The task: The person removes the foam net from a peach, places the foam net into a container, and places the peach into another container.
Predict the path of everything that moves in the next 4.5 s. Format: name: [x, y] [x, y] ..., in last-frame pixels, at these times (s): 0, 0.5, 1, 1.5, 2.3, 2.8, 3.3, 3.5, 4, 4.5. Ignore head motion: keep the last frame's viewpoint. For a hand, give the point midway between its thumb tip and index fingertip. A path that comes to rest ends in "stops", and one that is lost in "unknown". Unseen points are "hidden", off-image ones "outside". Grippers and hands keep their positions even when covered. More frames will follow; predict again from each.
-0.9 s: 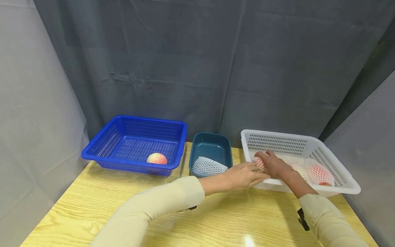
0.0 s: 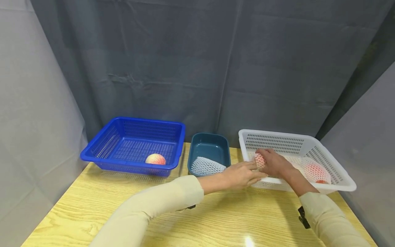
yellow-pink peach: [260, 161] [263, 156] [267, 151] [264, 149] [255, 147] [250, 147] [244, 146] [240, 147] [232, 156] [230, 165]
white foam net: [260, 161] [262, 156] [266, 151] [264, 149] [255, 147] [250, 147] [244, 147] [240, 147] [233, 156] [231, 165]
left hand: [267, 176] [267, 176] [267, 172] [256, 163] [240, 158] [233, 159] [228, 160] [226, 159] [222, 161] [222, 167]
right hand: [260, 160] [264, 156] [267, 151] [264, 149] [256, 146] [250, 145] [245, 146] [241, 147] [233, 155] [230, 165]

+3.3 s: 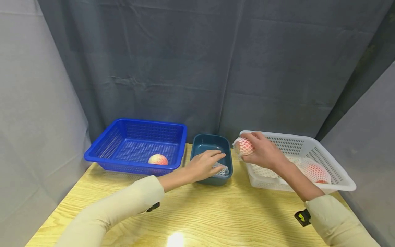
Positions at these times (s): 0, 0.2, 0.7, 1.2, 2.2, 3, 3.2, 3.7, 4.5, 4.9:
yellow-pink peach: [244, 147] [241, 147] [233, 156] [231, 165] [221, 185] [216, 192] [215, 194] [213, 196] stops
white foam net: [245, 147] [241, 147] [234, 156] [232, 165] [221, 185] [216, 192] [215, 194] [213, 197] stops
left hand: [229, 160] [228, 160] [224, 161] [223, 168] [218, 183] [214, 188] [212, 189] [210, 190] [206, 190] [205, 189]
right hand: [246, 146] [242, 147] [234, 155] [232, 165] [222, 183] [217, 190] [216, 192] [214, 194] stops

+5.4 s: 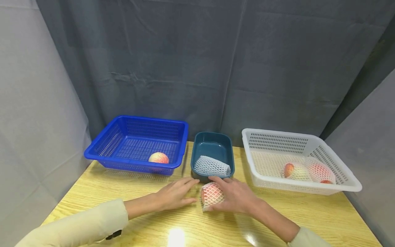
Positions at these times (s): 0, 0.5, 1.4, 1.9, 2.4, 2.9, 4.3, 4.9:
left hand: [204, 188] [199, 187] [188, 189] [182, 191] [179, 189] [177, 189] [198, 190] [201, 186]
right hand: [214, 190] [221, 188] [235, 192] [241, 193] [242, 194] [243, 194] [222, 193] [215, 193]

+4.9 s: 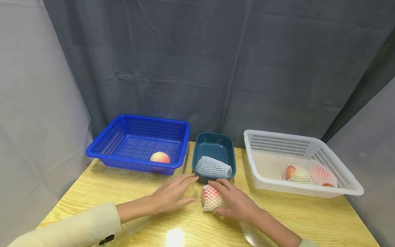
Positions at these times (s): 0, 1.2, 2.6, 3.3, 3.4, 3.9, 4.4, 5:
yellow-pink peach: [214, 197] [215, 194] [208, 190] [205, 189] [203, 189] [197, 184] [194, 179] [189, 175]
white foam net: [214, 198] [214, 194] [209, 191] [209, 190] [209, 189] [210, 181] [211, 172] [210, 160]
left hand: [202, 186] [204, 176] [211, 190] [207, 189] [207, 189] [202, 182] [199, 179] [193, 176]
right hand: [216, 194] [220, 192] [213, 188] [213, 187] [213, 186] [217, 178] [219, 169] [218, 158]

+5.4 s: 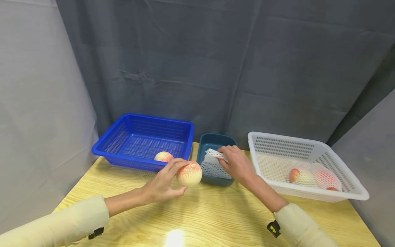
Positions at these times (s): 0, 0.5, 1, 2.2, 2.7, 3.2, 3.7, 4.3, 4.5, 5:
yellow-pink peach: [189, 174] [186, 170] [179, 160] [157, 142] [152, 141] stops
white foam net: [214, 156] [215, 152] [214, 157] [215, 158] [213, 158] [215, 155] [224, 149] stops
left hand: [194, 175] [191, 171] [184, 162] [163, 142] [159, 141] [156, 140] [156, 140] [155, 139] [155, 138] [161, 138]
right hand: [223, 155] [226, 152] [222, 157] [220, 158] [216, 157] [215, 150] [208, 149] [189, 155] [185, 156] [181, 160]

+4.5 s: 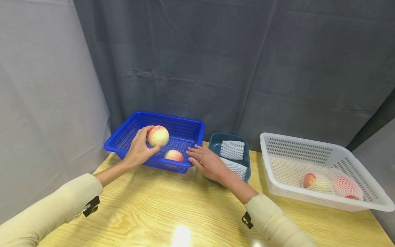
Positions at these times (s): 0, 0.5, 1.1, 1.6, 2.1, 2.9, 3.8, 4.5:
yellow-pink peach: [158, 137] [160, 136] [160, 143] [160, 146] [160, 149] [160, 151] stops
left hand: [164, 136] [170, 137] [169, 142] [167, 146] [168, 149] [168, 149] [169, 147] [174, 134]
right hand: [194, 155] [190, 159] [188, 161] [188, 160] [188, 160] [188, 160] [188, 160] [190, 155]

